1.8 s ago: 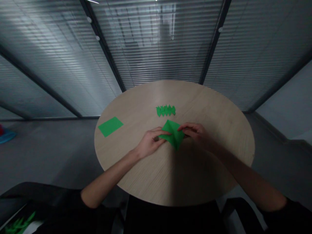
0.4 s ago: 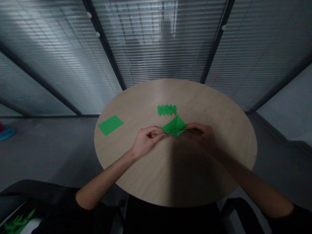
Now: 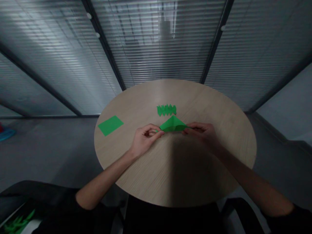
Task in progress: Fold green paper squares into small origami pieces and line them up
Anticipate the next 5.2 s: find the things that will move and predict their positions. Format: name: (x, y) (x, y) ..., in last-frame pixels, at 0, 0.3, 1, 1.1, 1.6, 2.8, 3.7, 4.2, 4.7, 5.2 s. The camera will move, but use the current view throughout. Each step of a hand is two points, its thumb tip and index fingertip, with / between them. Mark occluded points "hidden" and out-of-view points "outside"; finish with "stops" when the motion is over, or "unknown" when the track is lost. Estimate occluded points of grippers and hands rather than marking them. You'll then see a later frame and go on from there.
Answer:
creased green origami paper: (173, 124) (173, 125) (169, 129) (169, 129) (168, 130) (173, 136) (173, 138) (173, 138) (174, 141) (175, 139)
left hand: (164, 133)/(161, 133) (164, 133)/(162, 134) (170, 139)/(168, 134) (171, 140)/(170, 135) (170, 134)/(167, 135) (173, 135)/(168, 135) (173, 134)/(170, 135) (171, 134)/(170, 135) (172, 135)/(170, 137) (171, 135)/(170, 133)
right hand: (183, 131)/(184, 129) (183, 132)/(184, 131) (180, 136)/(184, 135) (180, 137)/(183, 136) (178, 138)/(180, 137) (174, 134)/(176, 135) (173, 133)/(175, 135) (172, 133)/(176, 136) (173, 132)/(175, 135) (176, 130)/(178, 134)

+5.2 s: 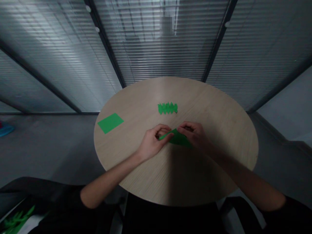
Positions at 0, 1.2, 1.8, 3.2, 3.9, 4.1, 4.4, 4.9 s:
left hand: (172, 134)/(170, 132) (183, 161)/(179, 146) (183, 161)/(176, 149) (178, 162)/(175, 149) (186, 160)/(179, 145) (184, 160)/(178, 145) (184, 163)/(180, 147) (183, 160)/(180, 148)

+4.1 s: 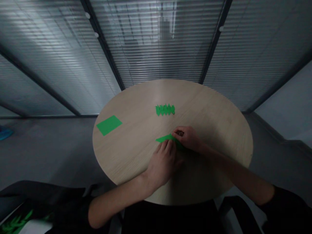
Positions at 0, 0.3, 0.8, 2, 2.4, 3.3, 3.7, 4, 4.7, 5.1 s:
creased green origami paper: (170, 139) (170, 139) (171, 139) (173, 146) (173, 146) (169, 144) stops
left hand: (182, 160)/(176, 146) (182, 163)/(177, 148) (180, 160)/(178, 149) (170, 140)/(169, 144) (170, 140)/(169, 146) (171, 161)/(170, 151) (170, 161)/(170, 151) (181, 160)/(177, 148) (183, 169)/(186, 157) (185, 170)/(183, 155)

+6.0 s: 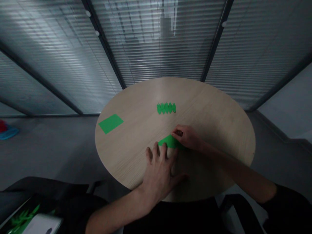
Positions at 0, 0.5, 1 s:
left hand: (184, 173)/(177, 149) (181, 170)/(171, 148) (186, 167)/(176, 149)

